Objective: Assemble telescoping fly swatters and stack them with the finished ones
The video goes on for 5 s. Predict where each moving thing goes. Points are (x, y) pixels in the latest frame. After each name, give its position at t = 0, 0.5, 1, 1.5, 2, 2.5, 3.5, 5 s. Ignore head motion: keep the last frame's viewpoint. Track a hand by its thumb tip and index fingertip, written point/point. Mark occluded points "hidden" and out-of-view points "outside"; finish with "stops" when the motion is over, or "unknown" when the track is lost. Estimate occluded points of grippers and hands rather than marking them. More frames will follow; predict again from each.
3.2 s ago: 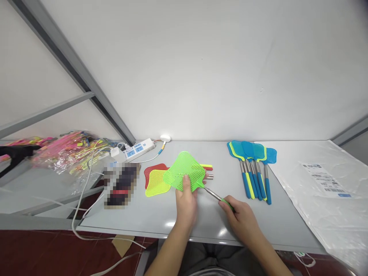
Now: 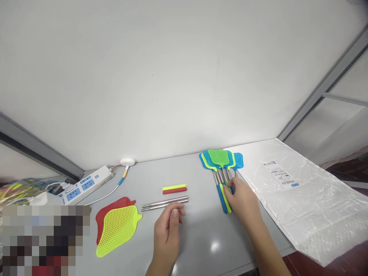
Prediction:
yellow swatter head: (118, 228) (118, 228) (118, 228) (118, 228) (118, 228) (118, 228) (118, 228) (137, 261)
yellow handle grip: (174, 187) (174, 187) (169, 195) (171, 187) (211, 228) (213, 245) (198, 252) (191, 254)
telescoping metal rod: (164, 205) (164, 205) (167, 217) (169, 224) (174, 230) (165, 264) (173, 239) (173, 240)
left hand: (175, 211)/(183, 209) (148, 243)/(155, 236) (159, 242)/(159, 221) (157, 238)/(161, 225) (158, 241)/(163, 242) (137, 254)/(145, 256) (155, 237)/(171, 249) (142, 259)/(131, 248)
right hand: (226, 186)/(229, 189) (189, 231)/(189, 229) (174, 189)/(176, 190) (175, 185)/(176, 185) (209, 229)/(210, 226) (210, 243)/(214, 246) (192, 249)/(203, 261) (187, 256)/(182, 245)

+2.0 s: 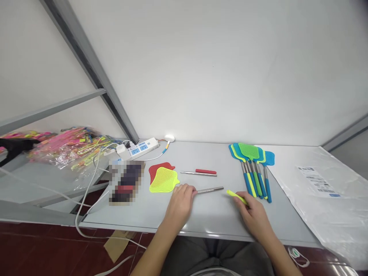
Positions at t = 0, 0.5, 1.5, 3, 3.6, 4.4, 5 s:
yellow swatter head: (164, 180) (164, 180) (164, 180) (175, 203) (177, 204) (172, 204) (175, 184)
yellow handle grip: (237, 197) (238, 206) (226, 206) (219, 208) (220, 214) (221, 210) (224, 205)
telescoping metal rod: (205, 191) (203, 205) (206, 193) (202, 198) (202, 208) (202, 207) (205, 197)
left hand: (195, 192)/(197, 196) (191, 186)/(192, 192) (200, 182)/(209, 195) (182, 201)/(175, 192) (181, 201)/(181, 194) (158, 189)/(159, 186) (173, 184)/(176, 177)
right hand: (235, 198)/(234, 198) (236, 205)/(237, 212) (221, 204)/(228, 216) (215, 210)/(210, 203) (216, 214)/(211, 210) (215, 212)/(210, 211) (219, 206)/(213, 202)

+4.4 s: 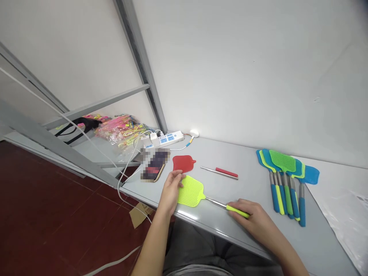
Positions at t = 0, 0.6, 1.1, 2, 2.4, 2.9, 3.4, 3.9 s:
yellow swatter head: (189, 192) (195, 175) (201, 165) (226, 152) (225, 149) (200, 136) (184, 125) (169, 117)
yellow handle grip: (237, 211) (242, 208) (246, 199) (250, 208) (245, 206) hidden hidden hidden
telescoping metal rod: (218, 203) (222, 194) (229, 186) (238, 182) (235, 181) (219, 168) (216, 164) (223, 166)
left hand: (180, 175)/(181, 173) (193, 173)/(196, 168) (209, 166)/(213, 164) (234, 160)/(242, 167) (234, 159)/(239, 168) (208, 144)/(214, 151) (201, 141)/(205, 152) (211, 151)/(223, 159)
right hand: (231, 211)/(226, 209) (236, 207)/(230, 201) (239, 196)/(231, 195) (234, 170)/(231, 181) (232, 171)/(232, 183) (227, 184)/(230, 197) (235, 190)/(243, 204) (264, 205)/(264, 216)

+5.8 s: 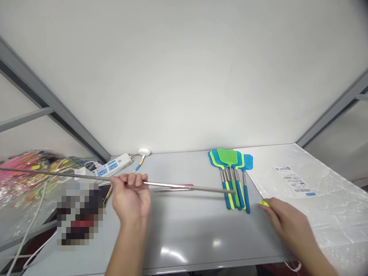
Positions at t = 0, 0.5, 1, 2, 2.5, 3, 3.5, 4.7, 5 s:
yellow handle grip: (267, 205) (245, 204) (240, 206) (229, 212) (219, 216) (222, 210) (219, 211) (211, 211) (219, 217)
telescoping metal rod: (112, 179) (118, 175) (119, 178) (115, 177) (104, 173) (109, 169) (114, 168) (112, 182) (123, 194)
left hand: (117, 175)/(130, 179) (109, 171)/(123, 178) (105, 172)/(120, 179) (158, 182)/(166, 190) (150, 182)/(159, 194) (157, 179)/(164, 191) (157, 178)/(163, 189) (148, 190)/(161, 189) (114, 187)/(126, 192)
right hand: (258, 207)/(261, 210) (241, 206)/(238, 203) (234, 208)/(232, 205) (225, 213)/(223, 214) (215, 215)/(219, 225) (217, 211)/(217, 214) (214, 210)/(218, 222) (206, 211)/(212, 222) (214, 217)/(219, 226)

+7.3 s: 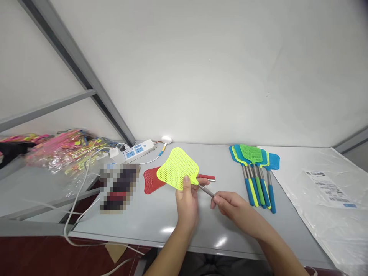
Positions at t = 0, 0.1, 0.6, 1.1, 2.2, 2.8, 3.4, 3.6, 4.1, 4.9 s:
yellow swatter head: (178, 169) (183, 163) (191, 158) (267, 151) (253, 152) (254, 156) stops
yellow handle grip: (222, 210) (220, 210) (221, 201) (275, 188) (269, 187) (264, 193) stops
telescoping metal rod: (207, 192) (208, 193) (211, 188) (272, 172) (259, 170) (259, 173) stops
telescoping metal rod: (209, 181) (209, 181) (209, 181) (209, 181) (209, 181) (186, 181) (183, 177) (196, 170) (201, 169) (210, 167)
red handle grip: (206, 177) (206, 177) (206, 177) (206, 177) (206, 177) (199, 177) (200, 181) (207, 180) (213, 176) (216, 175)
left hand: (187, 177)/(201, 179) (190, 172)/(205, 179) (200, 167)/(212, 175) (215, 181)/(221, 185) (218, 186)/(223, 191) (197, 188)/(201, 180) (189, 170)/(194, 169) (193, 144)/(197, 144) unknown
right hand: (214, 197)/(216, 211) (214, 196)/(216, 213) (216, 196)/(213, 200) (272, 181)/(272, 181) (263, 176)/(263, 176) (201, 182)/(197, 175) (199, 180)/(202, 185) (206, 177)/(207, 181) (210, 174)/(211, 175) (213, 173)/(213, 176)

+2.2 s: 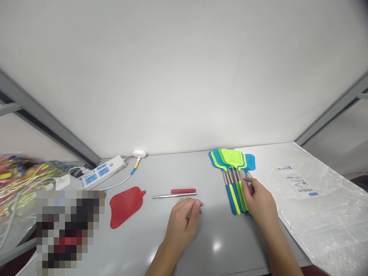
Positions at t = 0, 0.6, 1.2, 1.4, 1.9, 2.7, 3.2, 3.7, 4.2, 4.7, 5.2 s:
yellow handle grip: (249, 193) (246, 201) stops
telescoping metal rod: (174, 195) (163, 207) (158, 201) (172, 187) (179, 184) (188, 180) (178, 178) (172, 173) (178, 172) (178, 169) (153, 186)
red handle grip: (183, 191) (177, 196) (178, 203) (186, 200) (193, 195) (194, 195) (187, 200) (184, 206) (184, 207) (184, 207) (179, 210)
left hand: (198, 205)/(204, 210) (174, 213)/(179, 201) (163, 194)/(169, 191) (165, 161)/(171, 160) unknown
right hand: (243, 183)/(243, 182) (182, 200)/(178, 193) (179, 199)/(183, 204) (185, 195)/(188, 198) (190, 191)/(192, 190) (192, 189)/(193, 192) (184, 198)/(187, 201) (181, 202)/(184, 209) (183, 200)/(188, 208) (183, 201)/(188, 208) (179, 206)/(184, 212)

